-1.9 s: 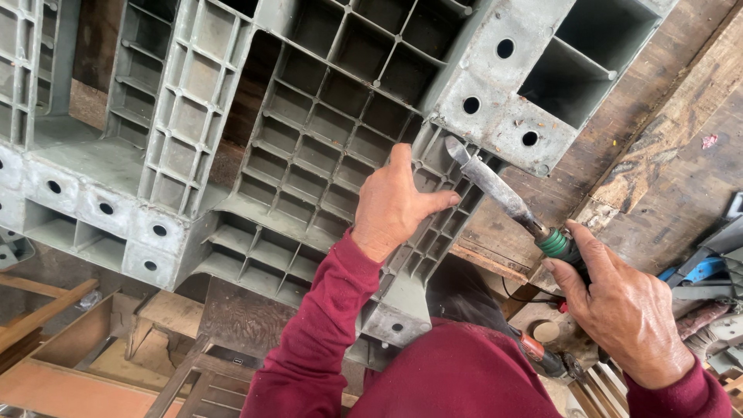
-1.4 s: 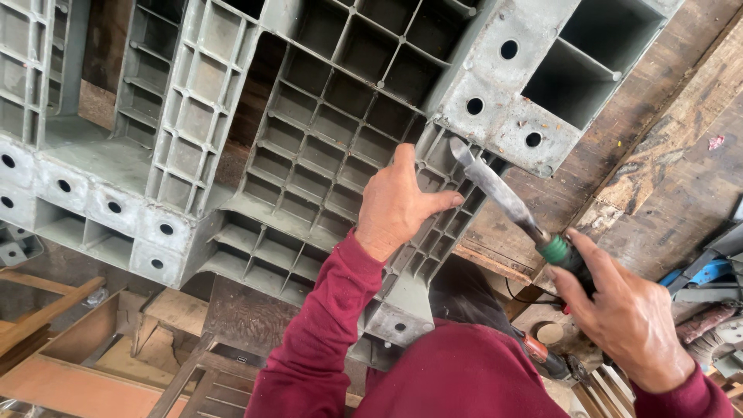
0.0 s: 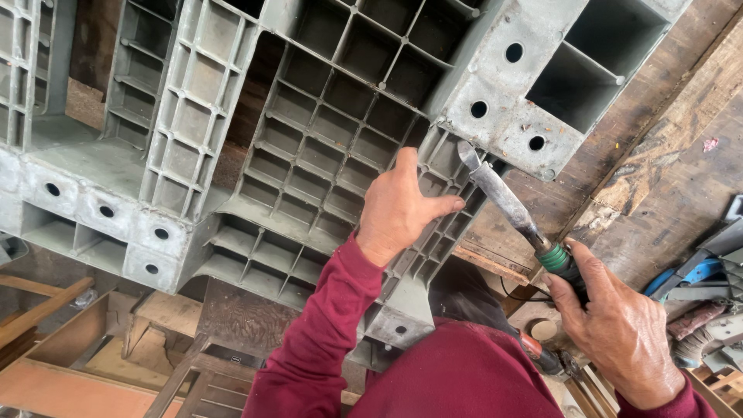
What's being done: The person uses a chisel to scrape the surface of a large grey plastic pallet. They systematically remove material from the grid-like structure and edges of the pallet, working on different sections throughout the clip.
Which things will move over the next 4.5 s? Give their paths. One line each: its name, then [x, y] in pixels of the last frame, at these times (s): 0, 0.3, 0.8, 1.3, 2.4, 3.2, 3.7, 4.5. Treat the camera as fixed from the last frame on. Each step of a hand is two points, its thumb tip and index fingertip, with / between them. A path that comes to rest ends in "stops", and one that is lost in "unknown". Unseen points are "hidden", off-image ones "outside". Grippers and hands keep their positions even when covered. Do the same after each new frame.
green-handled chisel-like heated tool: [536, 238] [535, 244] [539, 250] [539, 244] [543, 237] [526, 212] [529, 192] [522, 185]
large grey plastic pallet: [381, 88] [382, 90] [380, 90] [377, 87] [375, 90] [363, 86] [362, 92] [369, 97]
left hand: [459, 201]/[418, 173] [438, 187]/[430, 166] [463, 193]/[417, 163] [447, 179]/[442, 166] [461, 195]/[405, 139] [426, 193]/[399, 189] [451, 207]/[383, 146] [450, 197]/[395, 170]
right hand: [550, 283]/[573, 241] [548, 286]/[570, 245] [555, 296]/[575, 262] [556, 289]/[575, 254] [563, 281]/[578, 246] [561, 246]/[550, 250] [556, 238]/[552, 185] [552, 225]/[549, 179]

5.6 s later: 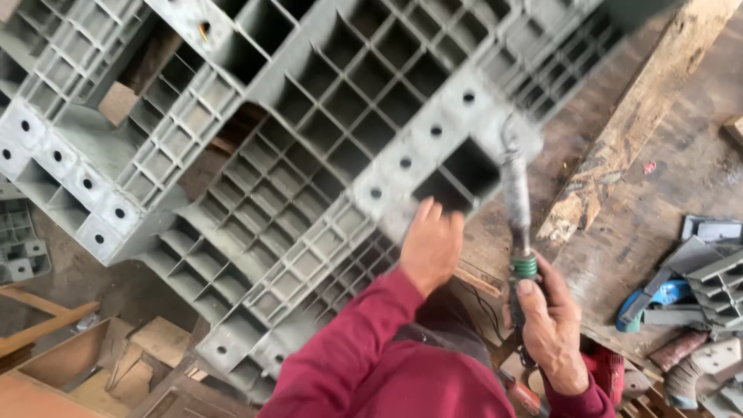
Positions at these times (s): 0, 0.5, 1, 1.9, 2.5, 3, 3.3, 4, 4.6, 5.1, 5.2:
green-handled chisel-like heated tool: [520, 238] [459, 225] [422, 250] [404, 227] [408, 227] [422, 217] [434, 211] [440, 200] [435, 183] [459, 178] [461, 180]
large grey plastic pallet: [331, 137] [323, 116] [315, 143] [306, 140] [309, 142] [304, 145] [309, 147] [311, 145] [311, 144] [307, 136] [307, 135]
left hand: [455, 231]/[454, 221] [370, 229]/[360, 209] [356, 228]/[330, 202] [354, 227]/[322, 216] [354, 230]/[326, 216] [361, 229]/[306, 189] [359, 230]/[310, 191] [357, 227]/[316, 193] [357, 224]/[315, 191] stops
right hand: [524, 280]/[524, 248] [466, 267]/[470, 232] [437, 291]/[445, 247] [418, 263]/[420, 215] [423, 263]/[424, 214] [441, 248]/[437, 203] [459, 239]/[452, 197] [465, 228]/[451, 184] [464, 214]/[454, 164] [508, 214]/[482, 162] [504, 222]/[483, 167]

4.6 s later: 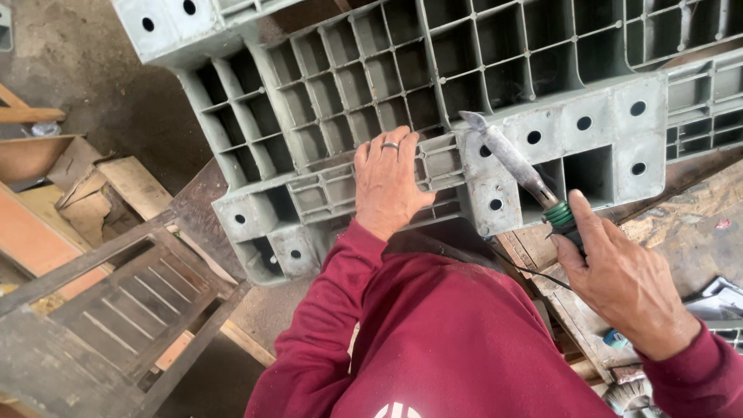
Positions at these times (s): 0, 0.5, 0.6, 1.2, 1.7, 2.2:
green-handled chisel-like heated tool: [546, 199] [563, 204] [566, 208] [555, 212] [556, 208] [557, 204]
large grey plastic pallet: [441, 81] [438, 69] stops
right hand: [559, 244]/[578, 192] [601, 266]/[600, 204] [594, 272]/[599, 209] [620, 291]/[602, 246] [640, 293]/[621, 277] [634, 292]/[634, 276]

